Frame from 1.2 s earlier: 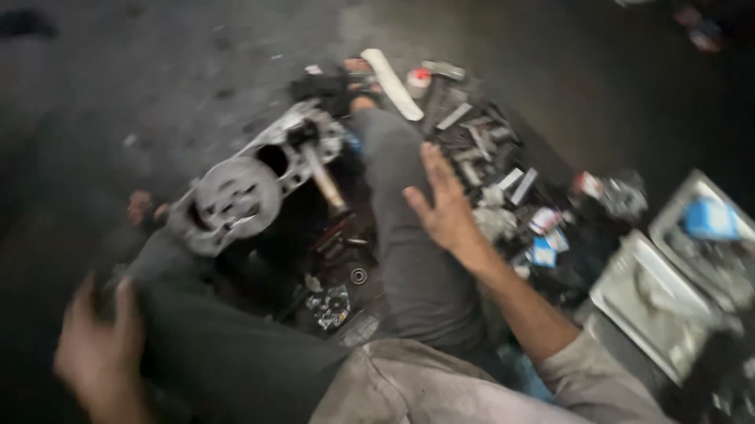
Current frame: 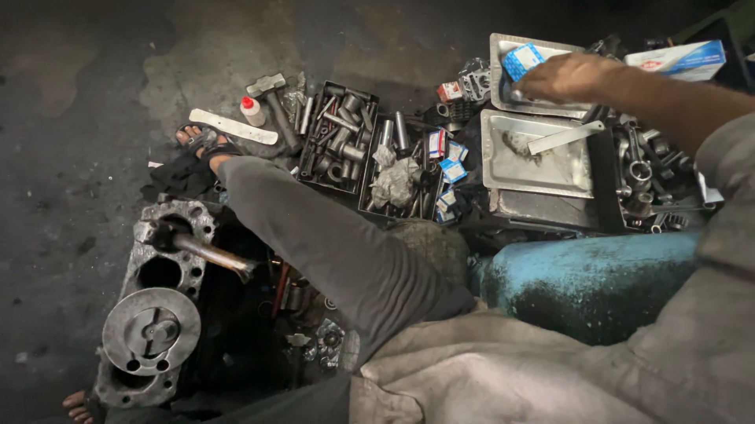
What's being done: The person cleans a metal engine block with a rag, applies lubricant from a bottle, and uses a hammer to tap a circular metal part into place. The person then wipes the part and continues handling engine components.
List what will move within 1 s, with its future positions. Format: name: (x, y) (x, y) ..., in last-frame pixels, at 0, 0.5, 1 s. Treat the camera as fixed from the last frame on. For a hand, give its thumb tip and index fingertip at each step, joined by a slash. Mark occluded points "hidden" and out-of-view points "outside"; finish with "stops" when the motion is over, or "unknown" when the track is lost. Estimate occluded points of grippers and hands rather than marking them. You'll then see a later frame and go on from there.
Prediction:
small silver metal ring: hidden (351, 115) (278, 365)
right hand: (538, 94)/(516, 81) (369, 124)/(346, 120) (308, 207)/(301, 202)

